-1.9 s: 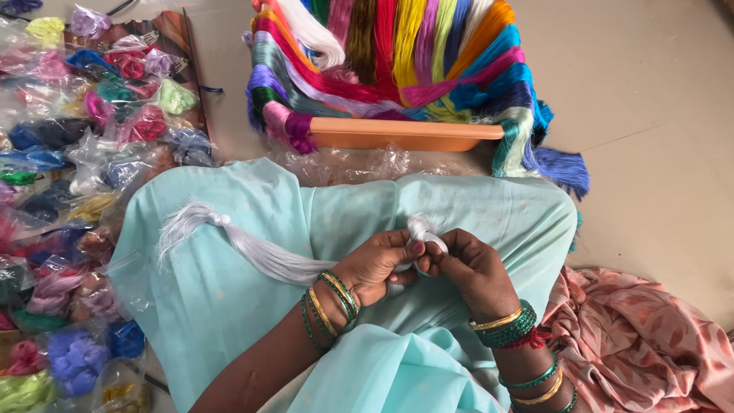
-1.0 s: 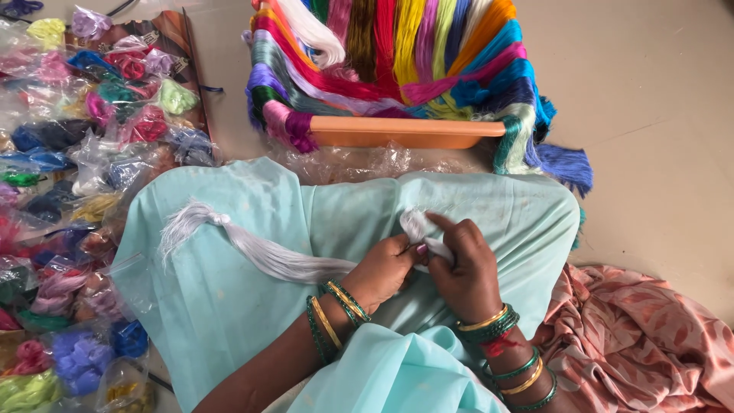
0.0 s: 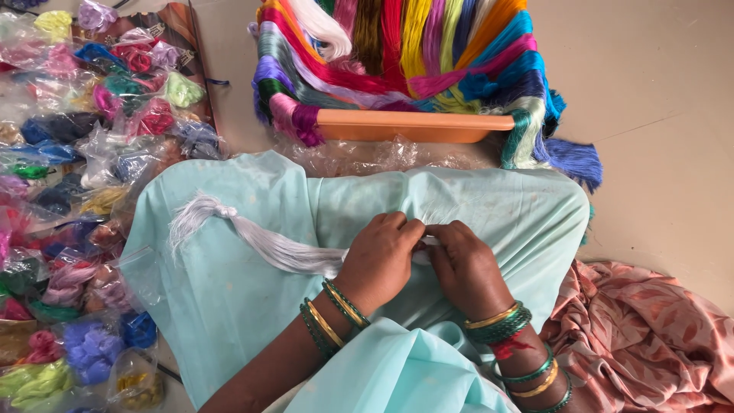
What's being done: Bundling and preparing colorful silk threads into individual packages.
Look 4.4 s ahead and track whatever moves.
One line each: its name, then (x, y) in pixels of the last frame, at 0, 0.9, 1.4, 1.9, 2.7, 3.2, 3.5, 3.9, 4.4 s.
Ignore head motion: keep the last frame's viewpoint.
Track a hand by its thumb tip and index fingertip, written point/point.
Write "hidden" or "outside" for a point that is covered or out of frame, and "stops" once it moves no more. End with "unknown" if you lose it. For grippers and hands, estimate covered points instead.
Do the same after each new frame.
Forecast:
white silk thread skein: (327, 262) (325, 262) (402, 234) (401, 221) (383, 240) (470, 215) (441, 210) (449, 214) (394, 246)
left hand: (407, 246)/(415, 238) (421, 237)/(417, 225) (382, 239)/(418, 200) (311, 240)/(308, 210) (264, 253)/(253, 247) (383, 265)/(382, 236) (335, 234)/(333, 227) (356, 239)/(354, 218) (386, 282)/(406, 190)
right hand: (433, 249)/(426, 231) (460, 241)/(459, 233) (597, 224)/(592, 214) (446, 234)/(430, 186) (512, 235)/(496, 220) (617, 207)/(597, 199) (562, 212)/(570, 187) (378, 256)/(359, 210) (411, 256)/(406, 246)

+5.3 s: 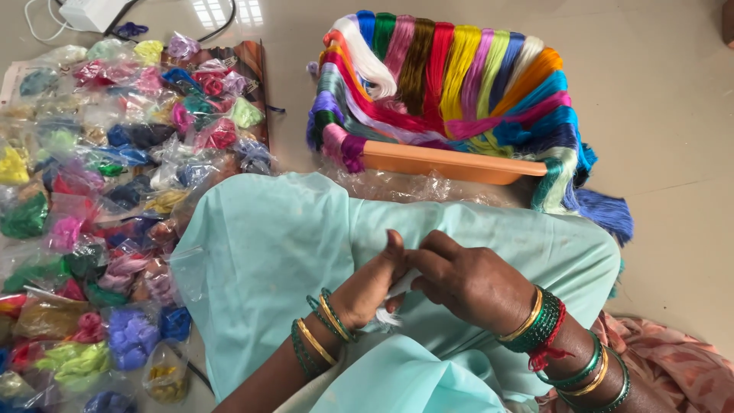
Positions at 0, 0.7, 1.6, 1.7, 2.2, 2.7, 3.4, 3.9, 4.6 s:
white silk thread skein: (400, 288) (385, 291) (415, 301) (412, 299) (428, 265) (433, 277) (395, 261) (417, 261) (364, 279)
left hand: (388, 235)/(430, 273) (366, 214)/(431, 247) (411, 264)/(422, 262) (410, 269)/(421, 267) (409, 278)/(406, 269) (407, 266)/(410, 264) (368, 258)/(360, 238) (391, 265)/(382, 257) (334, 285)/(327, 254)
right hand: (424, 293)/(412, 267) (410, 282)/(403, 263) (423, 287)/(416, 279) (423, 283)/(416, 275) (428, 271)/(433, 257) (438, 271)/(449, 253) (435, 283)/(429, 275) (429, 266)/(412, 252) (398, 283)/(393, 272)

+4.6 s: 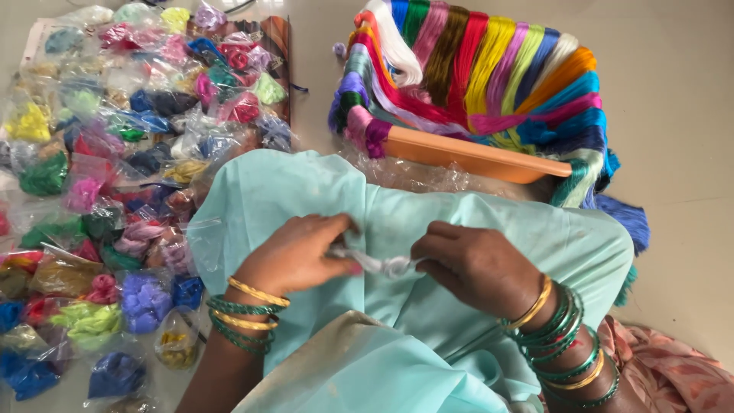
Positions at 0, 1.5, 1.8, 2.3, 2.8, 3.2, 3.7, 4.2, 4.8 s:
white silk thread skein: (388, 265) (429, 266) (474, 250) (416, 255) (425, 254) (431, 259) (425, 264) (422, 269) (428, 262)
left hand: (356, 269)/(351, 237) (445, 319)/(459, 221) (436, 298)/(431, 292) (420, 223)/(435, 230) (430, 267)/(440, 268) (435, 271)/(443, 274) (436, 276)/(432, 251) (423, 259)/(424, 252) (427, 251)/(427, 237)
right hand: (423, 271)/(419, 260) (499, 304)/(464, 283) (574, 242)/(549, 195) (449, 336)/(425, 306) (442, 250)/(422, 221) (440, 288)/(421, 235) (448, 278)/(436, 266) (446, 278)/(439, 256) (454, 259)/(456, 243)

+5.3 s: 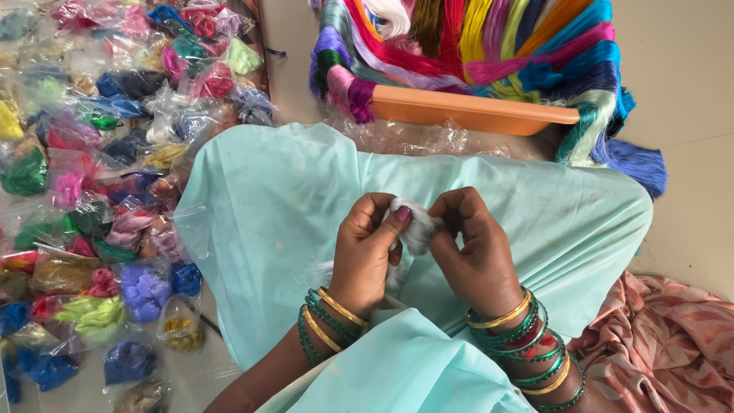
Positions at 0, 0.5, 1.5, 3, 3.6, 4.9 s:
white silk thread skein: (413, 227) (427, 237) (430, 234) (487, 214) (467, 227) (495, 239)
left hand: (402, 211)/(403, 209) (411, 219)/(415, 219) (416, 221)/(414, 210) (403, 201)/(403, 205) (365, 206)/(362, 194) (492, 246)/(495, 230)
right hand: (437, 234)/(434, 214) (449, 228)/(453, 206) (430, 245)/(435, 221) (609, 240)/(600, 222) (594, 262)/(591, 246) (497, 273)/(503, 242)

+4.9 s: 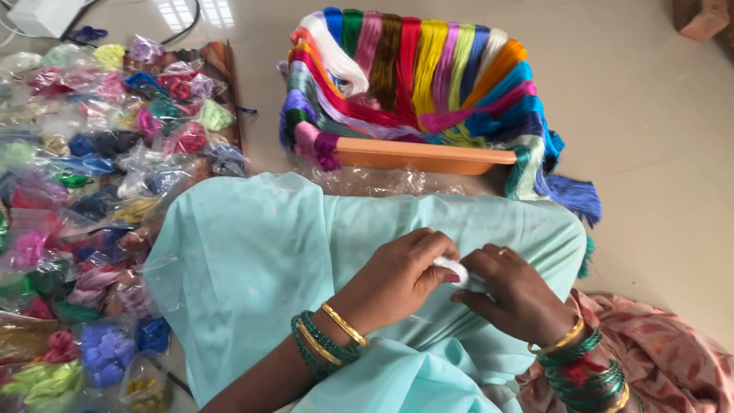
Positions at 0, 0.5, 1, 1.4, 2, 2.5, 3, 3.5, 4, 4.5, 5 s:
white silk thread skein: (452, 270) (460, 229) (446, 231) (433, 252) hidden hidden hidden (437, 216) (391, 215) (386, 222) (383, 226)
small clear plastic bag: hidden hidden hidden hidden hidden (397, 165) (373, 197) (402, 205) (394, 232) (388, 198) (387, 227)
left hand: (448, 276)/(449, 261) (428, 236)/(417, 221) (439, 296)/(458, 279) (425, 284)/(429, 261) (358, 208)/(345, 182) (390, 195)/(368, 158) (349, 233)/(358, 221) (381, 240)/(397, 210) (397, 239)/(401, 208) (390, 241)/(407, 206) (412, 272)/(432, 234)
right hand: (459, 301)/(461, 272) (499, 225)/(489, 207) (438, 242)/(445, 219) (440, 257)/(425, 245) (409, 190)/(399, 172) (416, 193)/(408, 177) (414, 237)/(404, 224) (447, 209)/(441, 197) (402, 257)/(393, 219) (424, 255)/(400, 234) (429, 286)/(426, 274)

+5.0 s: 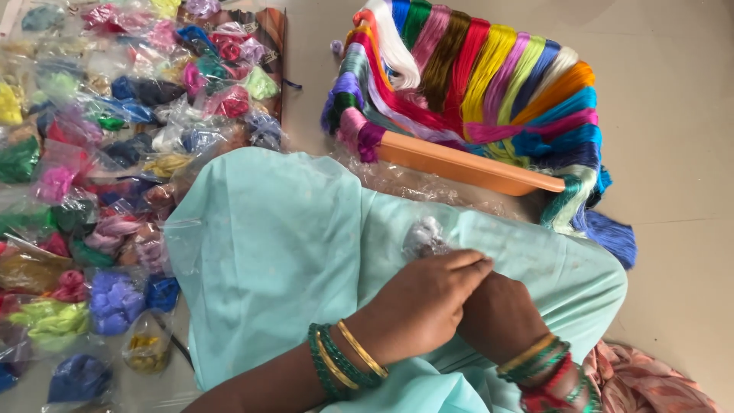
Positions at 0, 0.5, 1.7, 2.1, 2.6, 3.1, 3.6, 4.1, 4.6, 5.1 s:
white silk thread skein: (424, 239) (447, 318) (384, 309) (299, 306) hidden hidden hidden hidden hidden hidden
small clear plastic bag: (429, 240) (454, 306) (384, 303) (301, 299) hidden hidden hidden hidden hidden hidden
magenta silk thread skein: (370, 141) (370, 141) (370, 141) (370, 141) (378, 136) (436, 121) (511, 208) (486, 223) (525, 288) (490, 273)
left hand: (455, 297)/(487, 261) (440, 316)/(447, 273) (383, 283)/(372, 250) (281, 275)/(287, 260) (152, 382)/(144, 377) (225, 216)/(215, 182) (501, 246)/(513, 125) (463, 220)/(477, 194) (413, 212)/(439, 234) (373, 211)/(399, 244)
right hand: (458, 309)/(456, 295) (492, 315)/(468, 305) (407, 285)/(413, 260) (399, 241)/(390, 235) (368, 173)/(366, 147) (452, 129)/(446, 91) (502, 205)/(487, 185) (509, 259)/(497, 258) (620, 315)/(641, 275) (519, 289)/(497, 270)

